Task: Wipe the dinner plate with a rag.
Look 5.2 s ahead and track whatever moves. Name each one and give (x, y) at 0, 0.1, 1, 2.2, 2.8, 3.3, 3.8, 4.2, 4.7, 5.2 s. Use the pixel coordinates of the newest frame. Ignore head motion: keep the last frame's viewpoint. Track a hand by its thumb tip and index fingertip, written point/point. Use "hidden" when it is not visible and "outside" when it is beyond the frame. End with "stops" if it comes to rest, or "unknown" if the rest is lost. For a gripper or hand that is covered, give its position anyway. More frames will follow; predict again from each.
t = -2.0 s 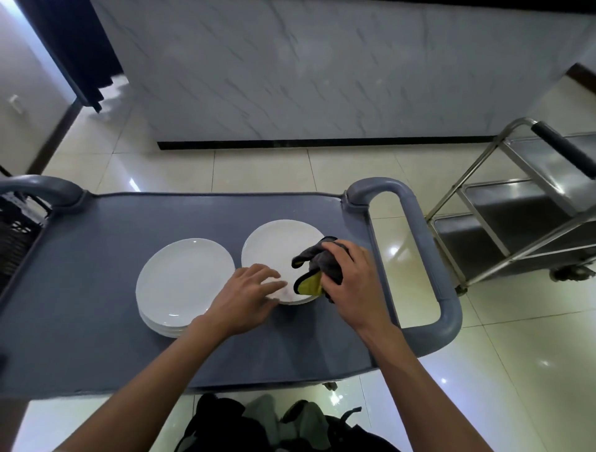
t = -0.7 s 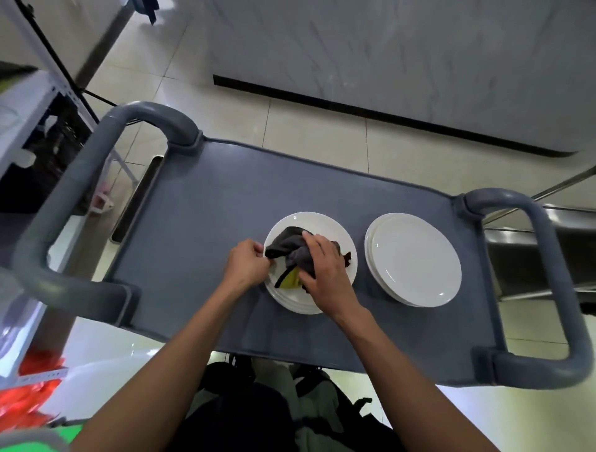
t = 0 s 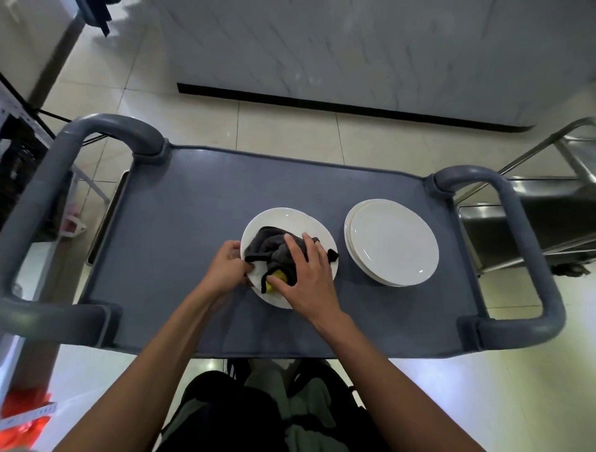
dark grey and yellow rag: (277, 254) (277, 256) (282, 207) (304, 229) (304, 178) (299, 219) (298, 219) (298, 174) (301, 201) (317, 180)
white dinner plate: (290, 255) (289, 256) (302, 242) (284, 203) (300, 229) (281, 195) (293, 194) (304, 226) (282, 195) (299, 203)
left hand: (248, 270)/(250, 252) (249, 274)/(261, 249) (261, 263)/(272, 229) (247, 237)/(250, 201) (259, 250)/(269, 216) (242, 232)/(246, 196) (255, 233)/(260, 194) (260, 249)/(269, 212) (244, 229)/(246, 194) (255, 230)/(265, 194)
right hand: (270, 276)/(289, 234) (272, 279)/(282, 235) (280, 221)/(273, 197) (315, 248)/(309, 223) (310, 188)/(306, 162) (313, 237)/(301, 212) (307, 228)/(300, 204) (301, 183)/(298, 156) (308, 224)/(310, 190) (325, 193)/(351, 149)

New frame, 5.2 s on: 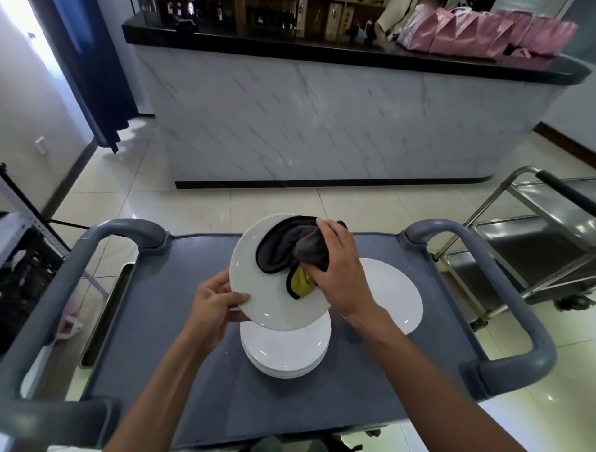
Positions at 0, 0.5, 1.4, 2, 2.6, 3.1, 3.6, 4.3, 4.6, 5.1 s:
dark grey and yellow rag: (295, 250) (313, 242) (343, 247) (366, 284) (382, 298) (343, 281) (358, 289) (358, 267) (349, 270) (339, 248)
white dinner plate: (284, 271) (299, 262) (317, 256) (329, 278) (315, 272) (336, 290) (350, 296) (355, 293) (354, 292) (329, 279)
left hand: (248, 301)/(254, 268) (271, 295)/(268, 259) (270, 267)/(278, 261) (297, 286)/(307, 292) (289, 286)/(289, 273) (314, 297)/(315, 284) (327, 298)/(329, 286) (338, 297)/(331, 282) (338, 296)/(336, 281) (307, 292)/(304, 276)
right hand: (303, 260)/(318, 223) (317, 256)/(333, 209) (349, 259)/(358, 226) (363, 288)/(373, 260) (389, 299)/(385, 270) (352, 284)/(353, 246) (359, 298)/(348, 276) (363, 272)/(347, 251) (348, 279)/(341, 264) (337, 241)/(331, 228)

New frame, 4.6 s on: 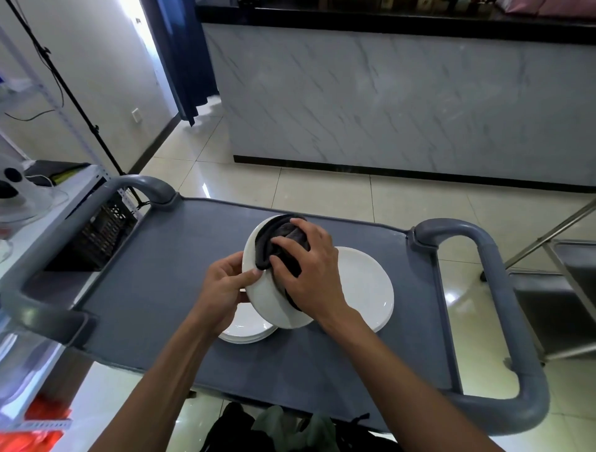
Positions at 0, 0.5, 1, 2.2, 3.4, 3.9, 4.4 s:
dark grey and yellow rag: (282, 247) (283, 224) (261, 223) (251, 214) (241, 223) (205, 233) (206, 238)
white dinner plate: (282, 271) (264, 253) (221, 211) (219, 244) (196, 214) (192, 219) (197, 223)
left hand: (260, 270)/(268, 256) (232, 259)/(241, 245) (191, 224)/(196, 211) (184, 243)/(200, 229) (167, 227)/(169, 211) (164, 225)/(169, 212) (167, 226)/(174, 215)
right hand: (275, 255)/(277, 240) (280, 216)/(281, 203) (258, 222)/(262, 208) (252, 204)/(255, 190) (245, 221)/(251, 208) (178, 276)/(201, 222) (198, 268)/(197, 246)

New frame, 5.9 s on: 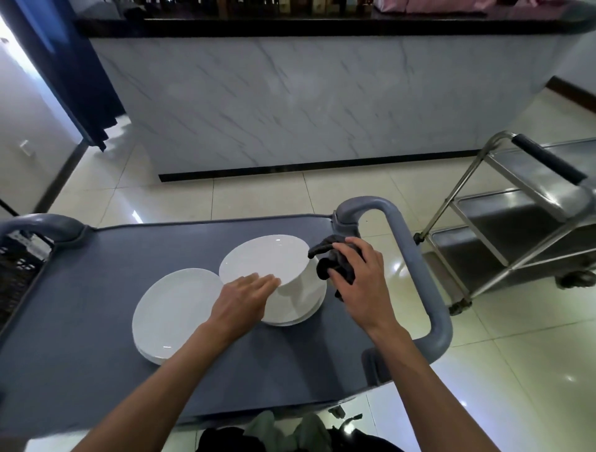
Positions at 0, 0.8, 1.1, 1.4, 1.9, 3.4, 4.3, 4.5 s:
dark grey and yellow rag: (333, 262) (324, 276) (313, 278) (300, 280) (216, 289) (168, 310) (155, 264) (154, 250)
white dinner plate: (265, 262) (275, 280) stops
white dinner plate: (181, 312) (181, 312) (181, 312) (181, 312) (181, 312) (189, 311) (169, 299) (154, 273)
left hand: (258, 299)/(274, 285) (277, 327)/(280, 314) (280, 318)/(282, 310) (274, 327)/(276, 320) (163, 319)/(168, 308) (140, 326)/(145, 316) (118, 327)/(126, 298) (104, 309)/(109, 278)
right hand: (332, 272)/(336, 246) (321, 287)/(323, 261) (312, 291)/(312, 264) (299, 294)/(298, 267) (218, 306)/(211, 277) (165, 331)/(170, 300) (157, 282)/(156, 256) (159, 273)/(154, 246)

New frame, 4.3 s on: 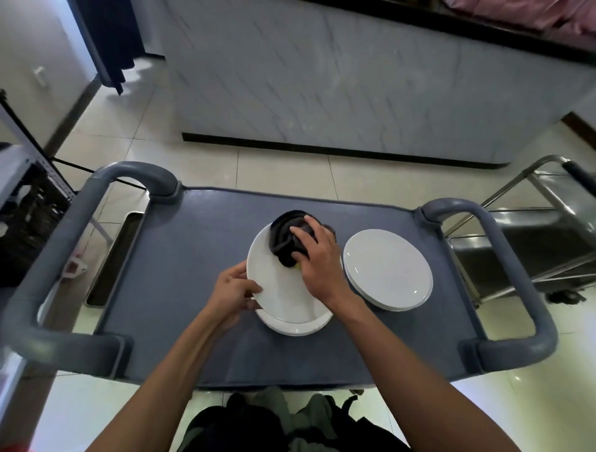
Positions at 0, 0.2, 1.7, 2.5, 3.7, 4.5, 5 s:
dark grey and yellow rag: (294, 237) (302, 223) (274, 233) (302, 199) (285, 212) (293, 226) (302, 231)
white dinner plate: (293, 271) (283, 245) (284, 237) (286, 245) (281, 262) (283, 261) (289, 257)
left hand: (259, 294)/(271, 266) (252, 275)/(256, 244) (250, 267)/(257, 235) (252, 274)/(259, 239) (244, 277)/(256, 248) (245, 274)/(259, 242) (251, 271)/(266, 249)
right hand: (297, 255)/(295, 229) (305, 246)/(302, 219) (284, 259)/(274, 230) (306, 220)/(301, 192) (292, 238)/(300, 199) (299, 247)/(312, 200) (314, 248)/(320, 210)

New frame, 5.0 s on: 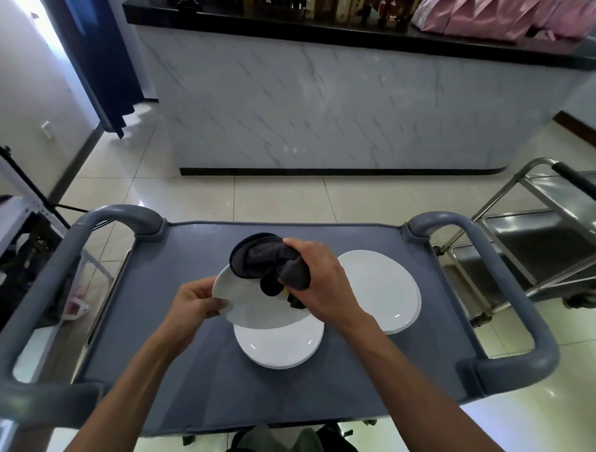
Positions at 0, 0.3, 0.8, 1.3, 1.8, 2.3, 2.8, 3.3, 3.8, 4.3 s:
dark grey and yellow rag: (271, 263) (288, 261) (304, 278) (323, 288) (300, 272) (275, 270) (257, 263) (286, 247) (245, 255) (273, 251)
white dinner plate: (265, 289) (276, 283) (288, 286) (295, 276) (276, 280) (272, 287) (266, 291) (244, 269) (236, 245) (233, 253)
left hand: (227, 306)/(239, 283) (228, 281)/(244, 278) (263, 283)/(276, 289) (253, 288)/(262, 284) (256, 288)/(254, 274) (251, 293)/(253, 277) (246, 286)/(249, 271) (210, 277)/(213, 262) (209, 256)/(210, 245) (201, 265)/(204, 251)
right hand: (285, 279)/(287, 240) (303, 274)/(308, 242) (320, 276)/(320, 257) (343, 275)/(326, 268) (312, 281)/(308, 247) (279, 281)/(283, 250) (266, 280)/(266, 250) (285, 252)/(293, 228) (240, 289)/(249, 249) (279, 274)/(286, 243)

